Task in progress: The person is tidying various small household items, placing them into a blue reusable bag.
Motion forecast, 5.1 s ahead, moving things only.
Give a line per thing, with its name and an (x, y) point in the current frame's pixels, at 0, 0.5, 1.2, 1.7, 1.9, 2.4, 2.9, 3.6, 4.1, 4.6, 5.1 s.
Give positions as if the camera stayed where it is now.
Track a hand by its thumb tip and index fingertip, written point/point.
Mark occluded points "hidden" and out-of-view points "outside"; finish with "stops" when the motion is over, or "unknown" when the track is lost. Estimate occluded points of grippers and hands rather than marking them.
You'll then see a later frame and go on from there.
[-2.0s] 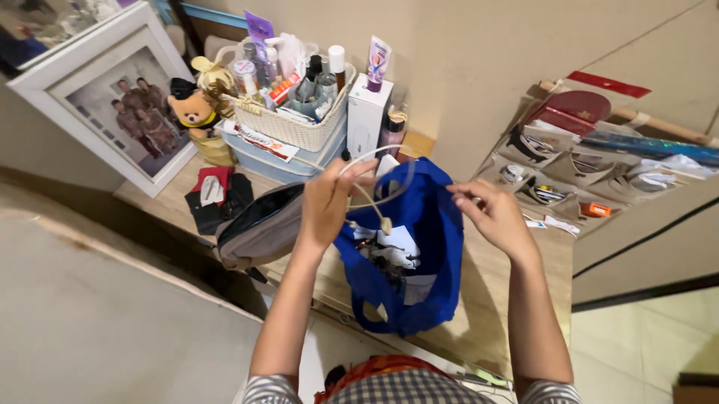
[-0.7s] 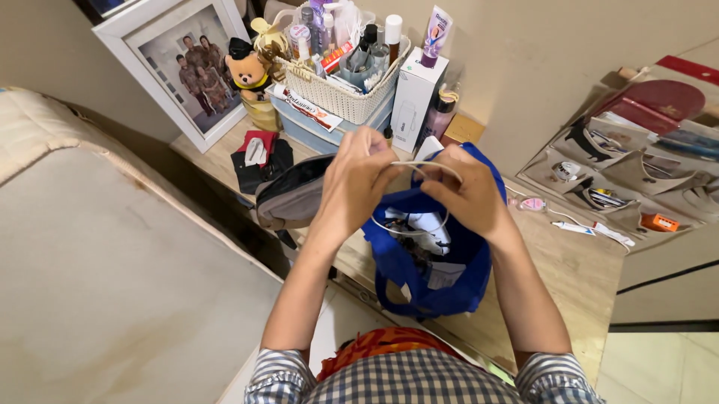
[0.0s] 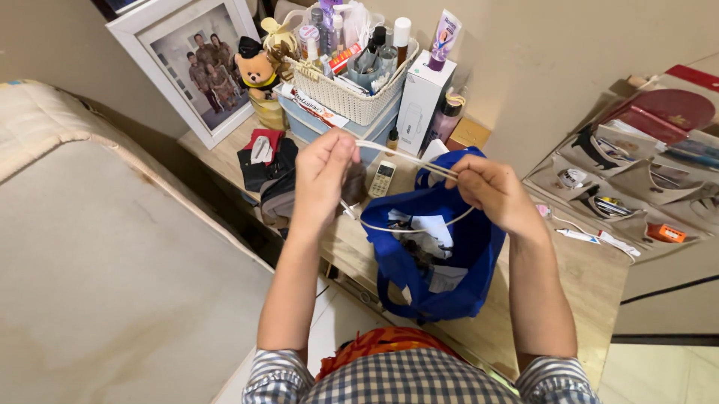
white charging cable: (404, 174) (388, 177) (315, 225) (165, 260) outside outside outside hidden hidden hidden hidden
blue reusable bag: (433, 245) (433, 245) (433, 245) (433, 245) hidden hidden hidden hidden (445, 239) (446, 249) (440, 260)
left hand: (348, 139)/(356, 161) (317, 162)/(324, 186) (279, 230)/(286, 227) (78, 360)/(83, 337) outside outside outside (149, 304)/(150, 306) (392, 243)/(384, 224) (410, 249)/(375, 222) (367, 278)/(357, 220)
right hand: (461, 175)/(452, 185) (461, 169)/(454, 180) (309, 227)/(311, 243) (154, 260)/(154, 273) outside outside outside (188, 185)/(134, 160) (424, 210)/(418, 210) (438, 294)/(425, 292) (434, 289)/(415, 270)

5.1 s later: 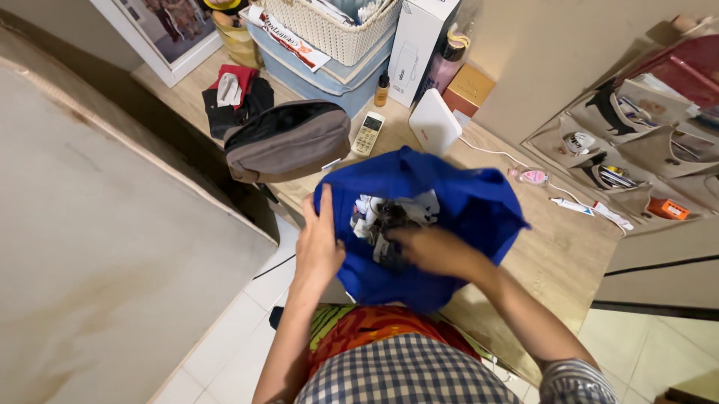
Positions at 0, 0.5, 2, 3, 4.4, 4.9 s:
blue reusable bag: (416, 224) (408, 221) (404, 221) (414, 230) (402, 235) (403, 226)
black-handled scissors: hidden hidden hidden (498, 186) (496, 250) (496, 250)
left hand: (334, 245)/(323, 183) (335, 252)/(329, 189) (375, 298)/(371, 296) (381, 219)/(384, 201) (376, 196)/(384, 181) (375, 187)/(384, 163)
right hand: (406, 254)/(388, 234) (420, 196)/(409, 170) (421, 214)/(416, 198) (549, 182)/(528, 180) (416, 221)/(405, 207) (430, 177)/(429, 168)

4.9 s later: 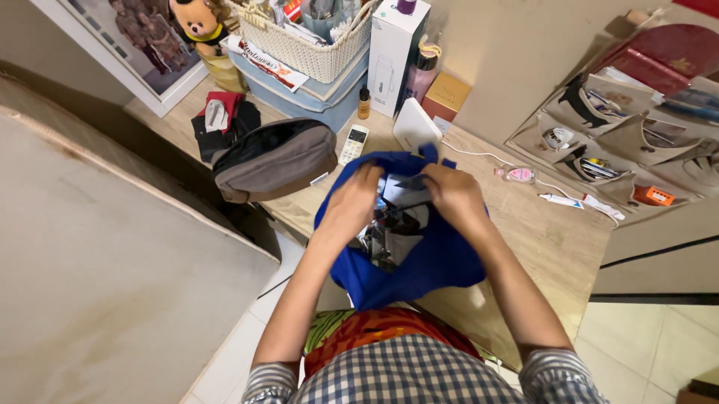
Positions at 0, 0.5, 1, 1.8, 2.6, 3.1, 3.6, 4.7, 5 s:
blue reusable bag: (402, 230) (402, 234) (405, 234) (403, 232) (400, 229) (396, 234) (397, 229) (395, 227) (410, 214)
keys with strap: hidden hidden hidden hidden (417, 182) (420, 175) (515, 189) (499, 211) (499, 211)
left hand: (372, 194)/(379, 170) (376, 199)/(379, 156) (373, 202)/(380, 163) (363, 205)/(378, 164) (382, 206)/(375, 186) (401, 200)/(399, 199) (363, 213)/(368, 207) (354, 221)/(371, 192) (339, 213)/(344, 163)
right hand: (425, 181)/(423, 172) (718, 136)/(712, 122) (701, 133)/(702, 125) (536, 154)/(538, 145) (423, 168)/(418, 174) (426, 169)/(427, 153) (507, 144)/(505, 139) (428, 235)/(415, 209) (443, 226)/(437, 183)

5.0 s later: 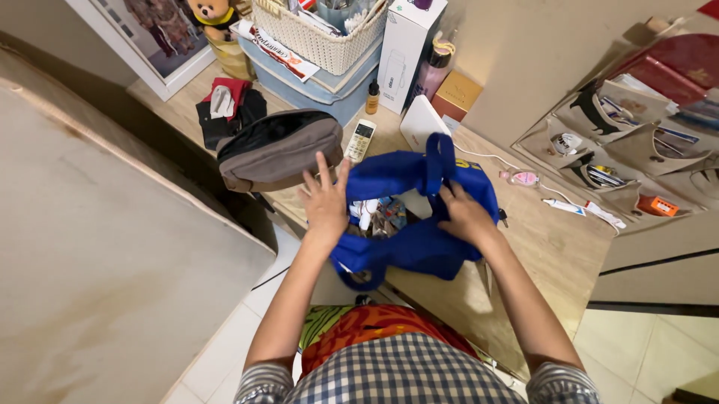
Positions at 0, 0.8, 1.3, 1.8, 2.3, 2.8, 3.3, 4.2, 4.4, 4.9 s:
blue reusable bag: (410, 213) (416, 221) (422, 222) (418, 224) (419, 227) (393, 217) stops
black smartphone: hidden hidden (379, 206) (393, 182) (388, 199) (371, 183) (350, 187) (72, 315) (3, 362) outside
left hand: (338, 209)/(345, 159) (344, 216)/(354, 177) (357, 201)/(369, 190) (371, 188)/(370, 172) (378, 191)/(374, 180) (347, 176)/(343, 169) (331, 179)/(333, 177) (86, 307)/(102, 291) (17, 366)/(22, 360) outside
right hand: (442, 226)/(438, 183) (374, 231)/(383, 198) (399, 220)/(389, 210) (420, 188)/(417, 177) (424, 202)/(413, 182) (416, 199)/(410, 162) (371, 224)/(365, 162) (120, 332)/(23, 309) (48, 377)/outside (24, 374)/outside

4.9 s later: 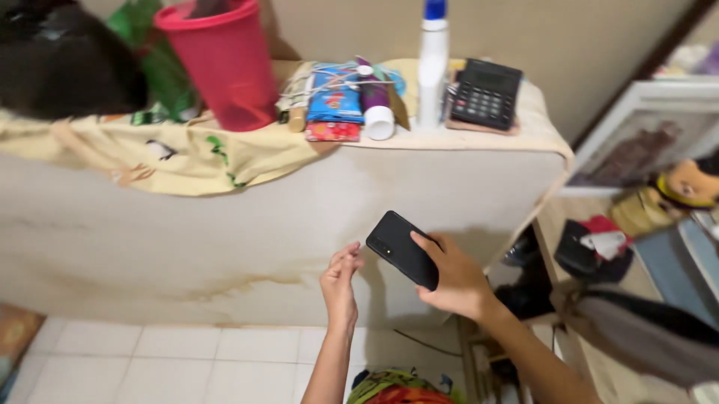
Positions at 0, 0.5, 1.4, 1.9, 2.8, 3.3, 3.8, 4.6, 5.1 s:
black smartphone: (404, 249) (328, 224) (101, 70) (139, 68) hidden hidden hidden hidden hidden
left hand: (342, 253)/(355, 266) (300, 290)/(302, 294) (150, 246)/(150, 245) (148, 248)/(150, 243) (212, 239)/(215, 243) (450, 346)/(451, 352) outside outside outside
right hand: (421, 284)/(414, 233) (351, 257)/(335, 209) (119, 96)/(123, 76) (141, 109)/(153, 92) (326, 188)/(317, 177) outside outside outside outside

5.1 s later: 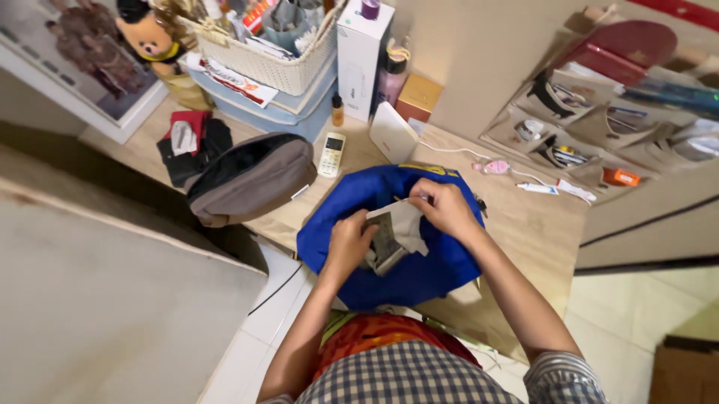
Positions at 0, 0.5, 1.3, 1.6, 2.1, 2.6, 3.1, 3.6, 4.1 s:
paper with printed calendar: (395, 230) (383, 214) (369, 222) (374, 229) (378, 230) (357, 238) (311, 210) (394, 213) (390, 216)
left hand: (378, 227)/(371, 219) (360, 203)/(355, 200) (378, 222)/(370, 206) (375, 240)/(379, 214) (349, 229)/(356, 219) (311, 230)/(316, 215) (276, 227)/(280, 210) (365, 269)/(392, 252) (371, 225)/(368, 206)
right hand: (412, 201)/(415, 199) (409, 204)/(408, 193) (390, 211)/(377, 210) (380, 229)/(376, 205) (411, 218)/(400, 193) (418, 218)/(417, 206) (420, 216)/(414, 210) (416, 213)/(410, 184) (411, 219)/(408, 195)

